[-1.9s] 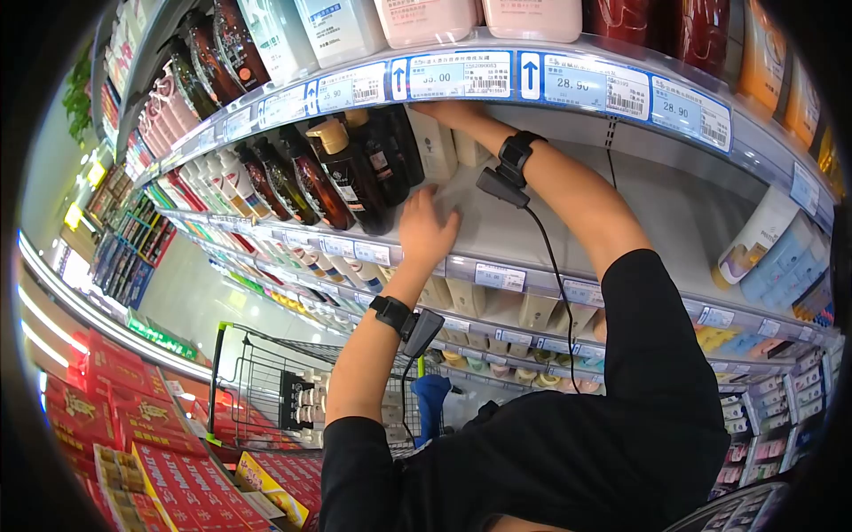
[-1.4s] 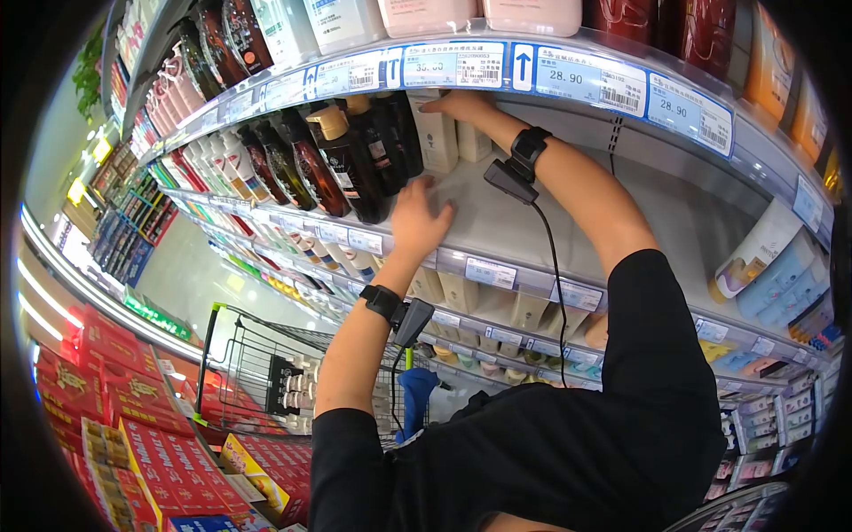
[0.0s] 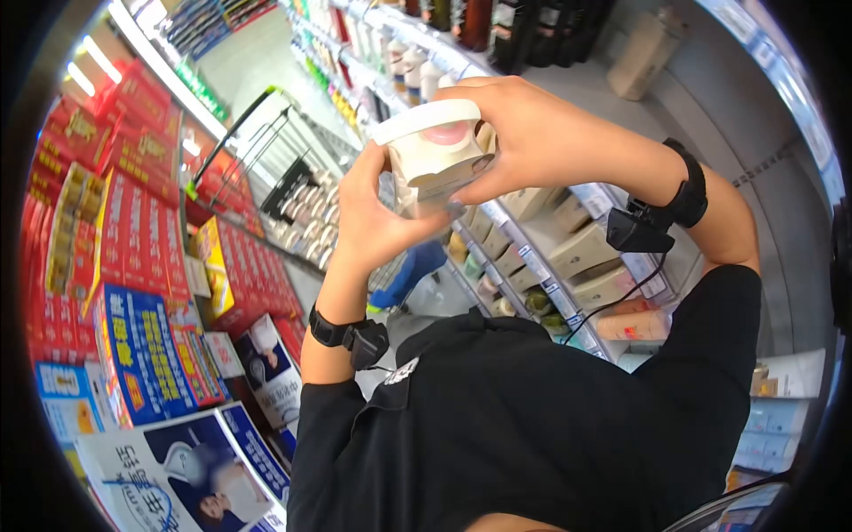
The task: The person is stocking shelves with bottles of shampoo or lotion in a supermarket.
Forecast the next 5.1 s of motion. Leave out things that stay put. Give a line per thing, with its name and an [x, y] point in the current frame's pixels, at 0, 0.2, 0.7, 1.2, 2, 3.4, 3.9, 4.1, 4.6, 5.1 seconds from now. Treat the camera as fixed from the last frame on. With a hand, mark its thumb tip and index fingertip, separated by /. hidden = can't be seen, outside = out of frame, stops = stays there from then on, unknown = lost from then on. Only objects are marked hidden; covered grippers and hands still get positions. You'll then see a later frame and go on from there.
cream pump bottle: [434, 160] [371, 177] [356, 247] [357, 267] [354, 280] hidden hidden hidden hidden hidden
cream pump bottle: [643, 56] [643, 56] [643, 56] [643, 56] [643, 56] [643, 56] [644, 72] [637, 70] [654, 80] [639, 117]
left hand: [444, 205]/[412, 148] [388, 212]/[356, 165] [361, 258]/[346, 242] [366, 271]/[358, 273] [364, 270]/[371, 275] [615, 132]/[611, 86] [614, 121]/[603, 81] [611, 121]/[603, 81] [620, 125]/[598, 77] [652, 159]/[628, 107]
right hand: [467, 193]/[432, 129] [399, 194]/[375, 155] [369, 246]/[353, 227] [365, 264]/[351, 249] [360, 275]/[348, 264] [673, 115]/[689, 106] [652, 46]/[664, 34] [658, 47]/[659, 36] [661, 31]/[662, 22] [656, 75]/[635, 61]

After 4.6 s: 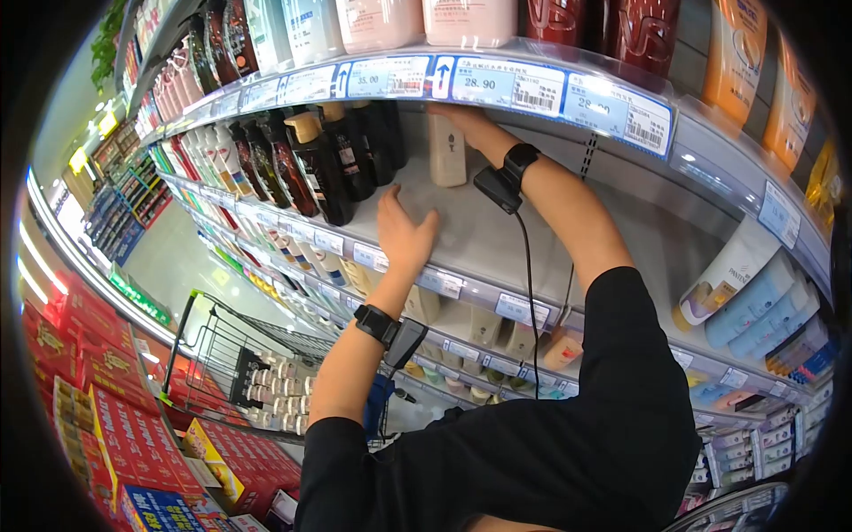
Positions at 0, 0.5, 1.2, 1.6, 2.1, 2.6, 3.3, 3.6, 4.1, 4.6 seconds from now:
cream pump bottle: [447, 149] [426, 206] [390, 310] [370, 331] [324, 350] [281, 359] [315, 398] [327, 405] stops
left hand: [432, 213]/[396, 188] [442, 236]/[413, 205] [345, 289]/[387, 273] [316, 317]/[354, 299] [290, 354]/[312, 336] [290, 371]/[280, 352] [311, 408]/[303, 389] [307, 407]/[316, 404] stops
right hand: [424, 106]/[425, 95] [393, 180]/[390, 170] [348, 240]/[354, 261] [325, 266]/[339, 289] [269, 321]/[284, 321] [262, 354]/[263, 343] [314, 395]/[298, 387] [330, 400]/[316, 397] stops

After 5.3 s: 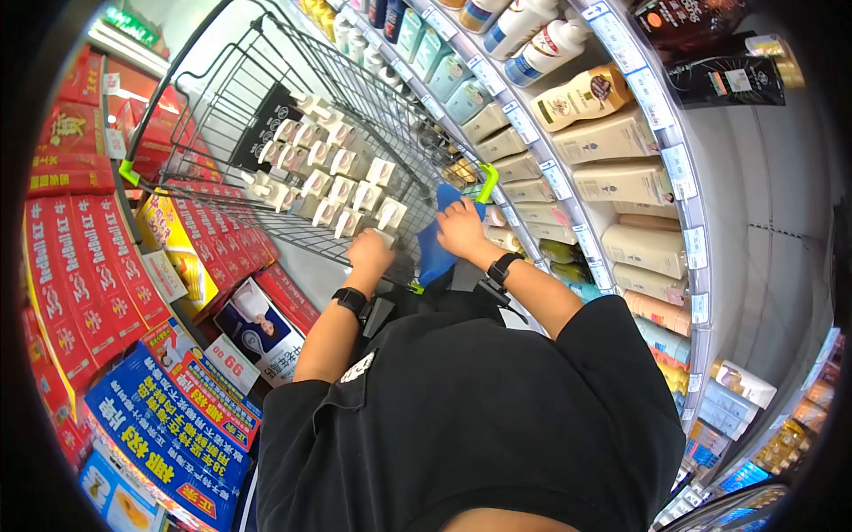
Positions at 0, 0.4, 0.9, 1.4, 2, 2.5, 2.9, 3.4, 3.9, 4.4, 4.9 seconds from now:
cream pump bottle: [383, 239] [387, 240] [392, 246] [392, 247] [401, 254] [400, 192] [409, 206] [506, 284] [598, 396] [627, 433] [637, 414]
blue cloth: [442, 237] [444, 235] [450, 225] [450, 225] [450, 225] [450, 225] [454, 232] [469, 254] [595, 368] [605, 394] [628, 424]
left hand: [391, 255]/[370, 236] [390, 253]/[373, 239] [391, 260]/[379, 244] [397, 259]/[385, 243] [395, 277]/[394, 237] [414, 214]/[404, 170] [419, 214]/[417, 173] [528, 340]/[531, 263] [585, 435]/[623, 391] [641, 430]/[654, 417] [661, 387]/[662, 392]
right hand: [441, 233]/[445, 220] [435, 236]/[434, 224] [411, 252]/[394, 234] [402, 250]/[387, 233] [414, 261]/[400, 237] [423, 206]/[432, 150] [464, 226]/[482, 225] [471, 243]/[478, 253] [606, 354]/[601, 342] [625, 380]/[624, 368] [634, 413]/[645, 395]

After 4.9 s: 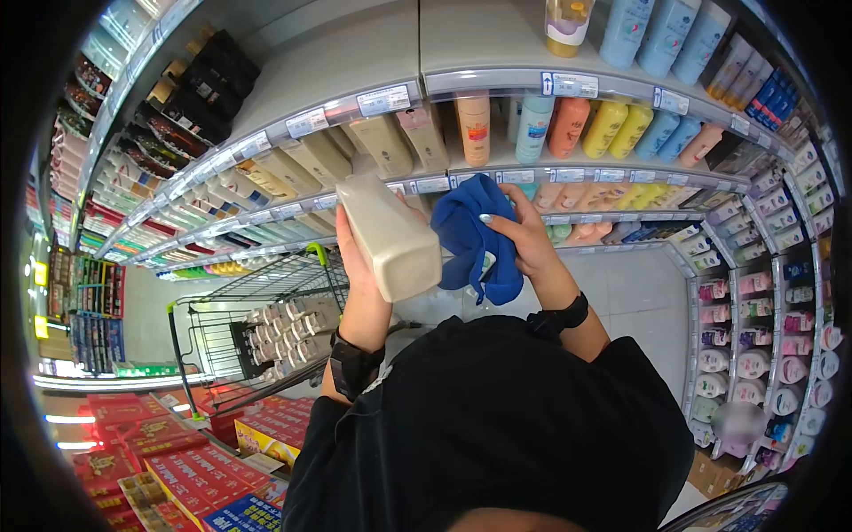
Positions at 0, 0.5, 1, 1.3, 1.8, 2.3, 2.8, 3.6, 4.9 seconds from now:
cream pump bottle: [389, 237] [347, 242] [308, 251] [321, 258] [352, 253] [366, 256] [368, 258] [357, 261] [240, 287]
blue cloth: [477, 239] [452, 243] [372, 275] [391, 288] [422, 288] [399, 275] [417, 267] [406, 300] [324, 276]
left hand: [341, 203]/[377, 191] [298, 209]/[336, 193] [257, 227]/[297, 202] [265, 234]/[311, 209] [307, 228]/[334, 212] [319, 236]/[344, 219] [316, 236]/[344, 211] [314, 248]/[340, 223] [220, 295]/[230, 273]
right hand: [486, 219]/[484, 191] [463, 237]/[462, 193] [406, 291]/[348, 266] [418, 308]/[353, 305] [437, 277]/[412, 242] [423, 283]/[410, 260] [437, 265]/[412, 248] [428, 294]/[405, 285] [334, 265]/[338, 256]

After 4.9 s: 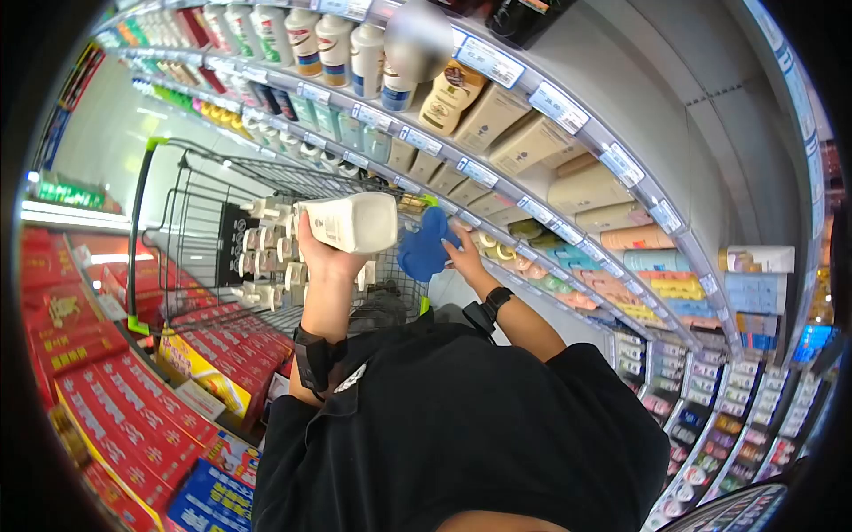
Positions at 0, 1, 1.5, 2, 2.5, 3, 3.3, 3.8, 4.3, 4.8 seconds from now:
cream pump bottle: [349, 222] [357, 237] [366, 257] [385, 246] [470, 289] [509, 332] [494, 325] [500, 302] [541, 274] [540, 263]
left hand: [304, 214]/[338, 189] [309, 232]/[348, 203] [305, 247]/[348, 214] [352, 235]/[374, 221] [427, 227]/[462, 217] [466, 252]/[507, 248] [464, 258]/[512, 253] [456, 210]/[504, 206] [490, 200]/[532, 180] [527, 283]/[540, 183]
right hand: [443, 241]/[447, 231] [433, 230]/[440, 232] [455, 243]/[447, 233] [448, 228]/[450, 203] [479, 308]/[488, 279] [529, 339]/[514, 326] [519, 339]/[510, 325] [510, 334]/[546, 299] [551, 318]/[543, 353] [576, 289]/[509, 253]

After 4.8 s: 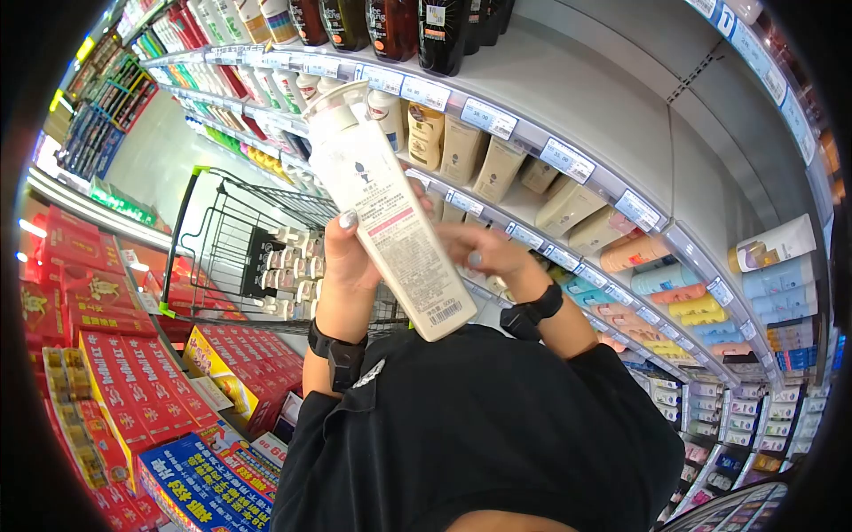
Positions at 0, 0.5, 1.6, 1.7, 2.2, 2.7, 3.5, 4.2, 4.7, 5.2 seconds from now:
cream pump bottle: [391, 219] [397, 231] [441, 192] [446, 171] [548, 231] [696, 183] [697, 112] [679, 93] stops
left hand: [343, 217]/[405, 163] [368, 256]/[418, 178] [423, 224]/[440, 171] [458, 215]/[455, 170] [535, 279]/[565, 213] [667, 198]/[681, 156] [677, 146]/[677, 102] [617, 181]/[625, 149] [366, 294]/[350, 285] [364, 305]/[353, 296]
right hand: [476, 265]/[422, 241] [476, 284]/[394, 309] [473, 288]/[446, 234] [464, 266]/[471, 205] [517, 285]/[523, 226] [668, 190]/[702, 174] [662, 146]/[679, 136] [668, 174]/[714, 157] [389, 281]/[368, 266] [376, 285]/[357, 282]

